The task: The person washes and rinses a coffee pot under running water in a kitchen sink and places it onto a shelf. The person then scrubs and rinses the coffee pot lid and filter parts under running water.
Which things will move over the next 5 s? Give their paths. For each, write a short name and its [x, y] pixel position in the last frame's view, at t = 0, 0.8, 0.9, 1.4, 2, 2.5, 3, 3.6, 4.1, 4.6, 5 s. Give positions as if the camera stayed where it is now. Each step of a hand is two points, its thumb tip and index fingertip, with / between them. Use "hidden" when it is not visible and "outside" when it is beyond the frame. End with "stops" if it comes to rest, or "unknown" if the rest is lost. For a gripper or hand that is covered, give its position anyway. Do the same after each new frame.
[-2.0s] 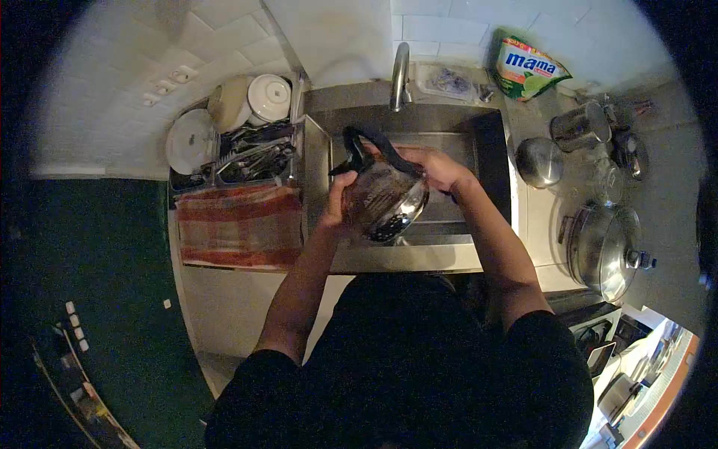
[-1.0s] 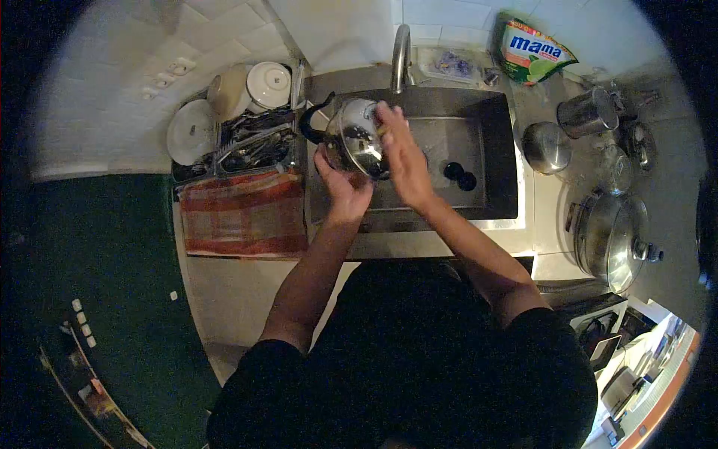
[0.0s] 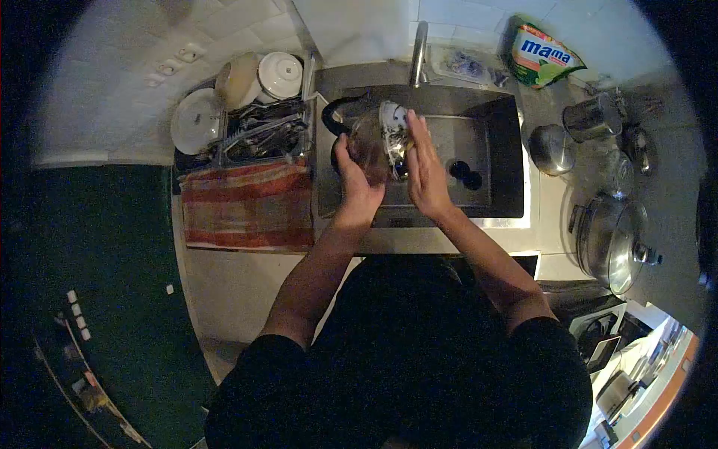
glass and steel coffee pot with black handle: [375, 141] [399, 162] [393, 166] [394, 179] [396, 181] [414, 185] [406, 150] [403, 143] [401, 158] [406, 161] [406, 150]
small yellow sponge: hidden [424, 136] [414, 137] [392, 140] [426, 145] hidden hidden [395, 174] [466, 75] [467, 59] [467, 59]
left hand: [339, 137]/[365, 128] [368, 138]/[385, 147] [376, 141]/[390, 153] [379, 167]/[385, 157] [383, 184]/[403, 167] [421, 171]/[409, 139] [419, 140]/[399, 112] [416, 127]/[384, 113] [402, 133]/[388, 126] [402, 130]/[393, 127] [395, 124]/[402, 130]
right hand: [411, 149]/[408, 118] [438, 135]/[419, 122] [428, 136]/[414, 123] [395, 141]/[403, 112] [424, 150]/[424, 139] [419, 137]/[415, 125] [407, 129]/[402, 116] [412, 197]/[395, 183] [468, 73]/[470, 69] [440, 79]/[439, 84] [409, 128]/[409, 111]

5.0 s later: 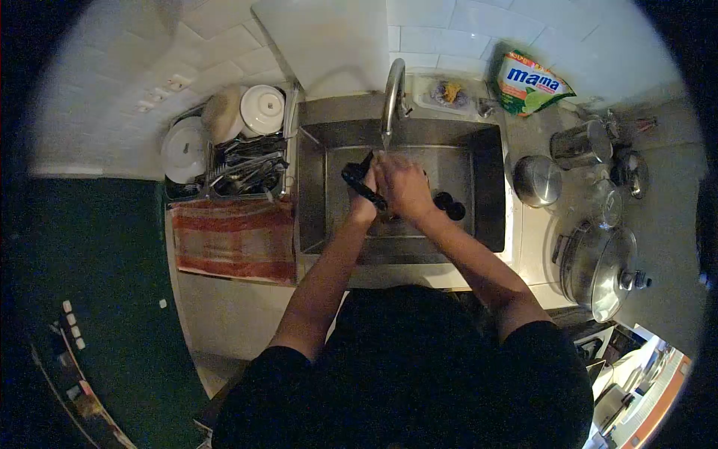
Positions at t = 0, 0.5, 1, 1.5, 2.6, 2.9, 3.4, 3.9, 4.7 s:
glass and steel coffee pot with black handle: [384, 189] [378, 169] [384, 177] [389, 178] [405, 179] [408, 179] [396, 175] [386, 186] [370, 167]
left hand: [375, 161]/[383, 166] [346, 161]/[374, 154] [375, 149]/[384, 147] [387, 155]/[378, 155] [399, 160]/[393, 138] [380, 164]/[391, 162] [377, 157]/[377, 149] [401, 169]/[376, 135] [350, 157]/[371, 152]
right hand: [386, 169]/[386, 150] [394, 141]/[391, 139] [378, 151]/[379, 142] [384, 138]/[397, 137] [424, 145]/[425, 148] [459, 145]/[451, 156] [448, 153]/[440, 161] [414, 139]/[417, 149] [379, 164]/[392, 141]

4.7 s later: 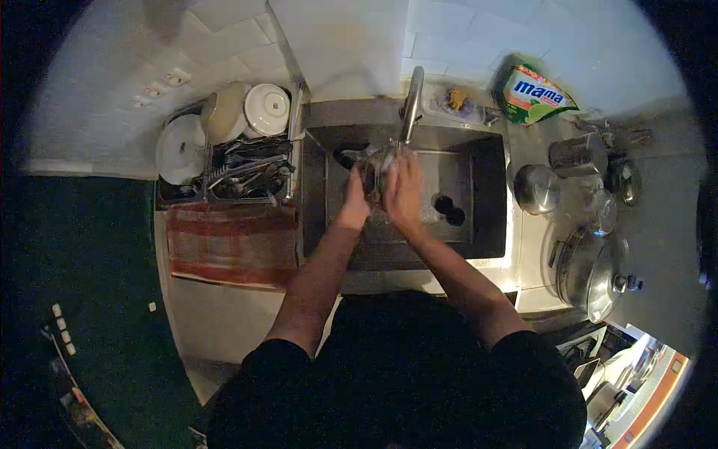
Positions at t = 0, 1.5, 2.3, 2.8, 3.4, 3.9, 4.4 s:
glass and steel coffee pot with black handle: [378, 173] [393, 189] [397, 198] [388, 181] [392, 186] [391, 183] [381, 178]
left hand: [357, 162]/[377, 158] [372, 168]/[382, 181] [380, 182]/[390, 183] [355, 180]/[369, 174] [386, 166]/[381, 174] [371, 177]/[391, 162] [357, 178]/[377, 161]
right hand: [389, 170]/[403, 147] [408, 162]/[395, 170] [389, 178]/[394, 169] [404, 162]/[389, 160] [393, 166]/[386, 168] [372, 168]/[380, 164] [394, 165]/[400, 146]

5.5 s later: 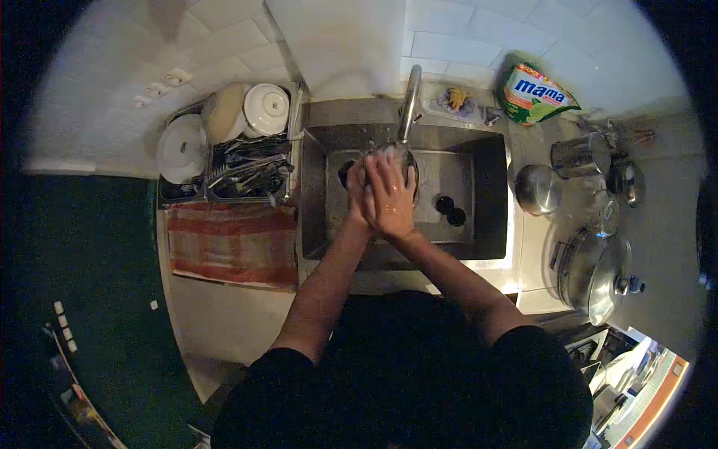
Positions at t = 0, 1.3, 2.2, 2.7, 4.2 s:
glass and steel coffee pot with black handle: [383, 177] [388, 189] [388, 191] [398, 183] [401, 182]
left hand: [360, 175]/[375, 163] [370, 165]/[377, 184] [375, 181]/[392, 182] [386, 179]/[373, 163] [379, 167]/[397, 172]
right hand: [369, 188]/[373, 159] [402, 165]/[399, 165] [404, 176]/[407, 165] [419, 160]/[402, 171] [421, 181]/[413, 169]

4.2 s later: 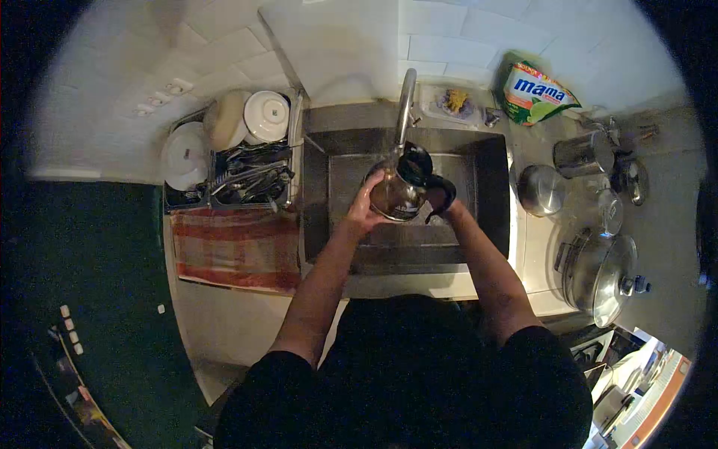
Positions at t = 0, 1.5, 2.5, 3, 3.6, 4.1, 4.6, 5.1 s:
glass and steel coffee pot with black handle: [402, 186] [414, 175] [397, 184] [379, 188] [383, 196] [377, 192] [372, 191] [379, 187]
left hand: [378, 171]/[398, 176] [413, 156]/[410, 147] [372, 151]/[395, 170] [381, 191]/[379, 176] [379, 199]/[359, 170] [349, 189]/[370, 183] [337, 188]/[370, 177] [349, 180]/[354, 167]
right hand: [422, 184]/[414, 173] [430, 173]/[415, 169] [425, 158]/[425, 177] [389, 173]/[407, 155] [379, 168]/[383, 162] [401, 159]/[398, 158] [376, 169]/[394, 170] [371, 181]/[382, 176]

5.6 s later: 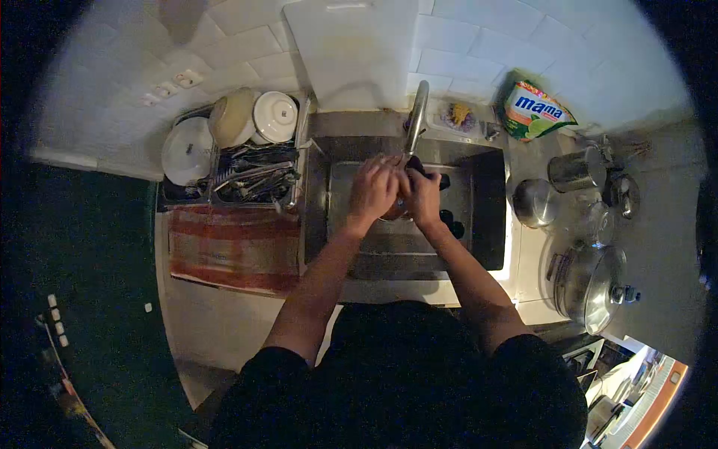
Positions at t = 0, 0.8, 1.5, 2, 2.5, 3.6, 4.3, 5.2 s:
glass and steel coffee pot with black handle: [396, 191] [419, 184] [381, 189] [384, 207] [401, 220] [515, 224] [668, 248] [639, 239]
left hand: [395, 174]/[397, 160] [395, 169]/[407, 169] [378, 204]/[377, 186] [369, 199]/[367, 182] [376, 205]/[392, 206] [412, 208]/[427, 219] [424, 233]/[427, 232] [436, 252]/[426, 224]
right hand: [401, 179]/[404, 176] [444, 184]/[433, 187] [414, 169]/[394, 173] [400, 182]/[392, 184] [407, 227]/[430, 203] [539, 239]/[537, 219] [680, 255]/[670, 242] [649, 242]/[641, 237]

